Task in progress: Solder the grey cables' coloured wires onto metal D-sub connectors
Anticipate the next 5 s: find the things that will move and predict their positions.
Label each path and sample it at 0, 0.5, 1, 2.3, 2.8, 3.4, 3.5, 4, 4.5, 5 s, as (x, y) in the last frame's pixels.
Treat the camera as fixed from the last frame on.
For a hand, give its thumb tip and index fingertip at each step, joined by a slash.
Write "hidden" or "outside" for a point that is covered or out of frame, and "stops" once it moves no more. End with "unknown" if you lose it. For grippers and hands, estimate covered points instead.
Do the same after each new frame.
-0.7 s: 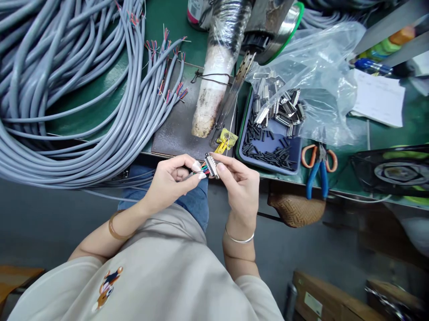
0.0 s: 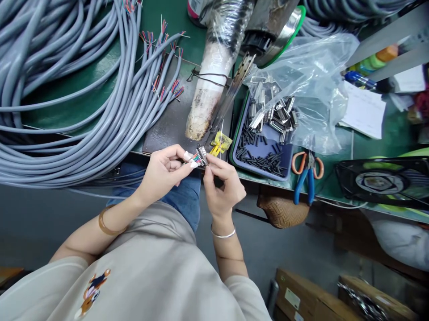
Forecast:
grey cable with metal D-sub connector: (201, 158) (205, 148) (205, 146) (205, 146) (205, 146) (204, 148) (204, 149) (215, 185) (210, 167) (212, 168)
left hand: (202, 166)/(187, 165) (199, 155)/(194, 158) (199, 154)/(195, 157) (194, 154)/(200, 157) (195, 154)/(199, 157) (194, 156)/(199, 157) (194, 158)/(198, 160) (205, 197)/(203, 194) (208, 174)/(196, 171) (213, 179)/(201, 174)
right hand: (205, 169)/(205, 171) (209, 158)/(210, 164) (209, 156)/(210, 161) (206, 155)/(208, 160) (205, 155)/(209, 161) (204, 158)/(206, 165) (205, 158)/(206, 162) (262, 155)/(258, 160) (261, 150)/(263, 152) (219, 166)/(213, 170)

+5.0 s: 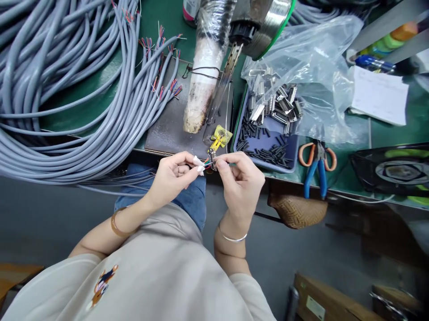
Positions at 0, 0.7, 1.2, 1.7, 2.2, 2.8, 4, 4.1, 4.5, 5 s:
grey cable with metal D-sub connector: (210, 160) (210, 162) (208, 163) (205, 156) (200, 154) (199, 144) (204, 137) (204, 138) (202, 142) (200, 143)
left hand: (211, 170)/(200, 167) (211, 172)/(200, 170) (210, 172)/(200, 170) (201, 165)/(195, 166) (201, 165)/(195, 164) (196, 152)/(191, 155) (198, 143)/(196, 147) (197, 146)/(196, 149) (197, 152)/(198, 152) (193, 149)/(194, 149)
right hand: (217, 158)/(212, 163) (214, 159)/(211, 168) (211, 160)/(211, 170) (249, 166)/(258, 156) (207, 162)/(211, 165) (204, 157)/(205, 158) (203, 145)/(203, 148) (204, 147)/(204, 151) (206, 154)/(206, 156) (219, 153)/(220, 148)

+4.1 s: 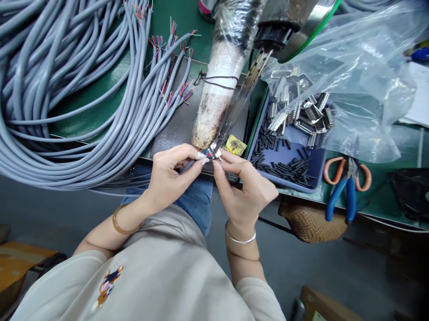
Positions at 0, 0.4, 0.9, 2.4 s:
right hand: (213, 163)/(213, 167) (215, 169)/(215, 172) (230, 170)/(231, 166) (214, 167)/(214, 173)

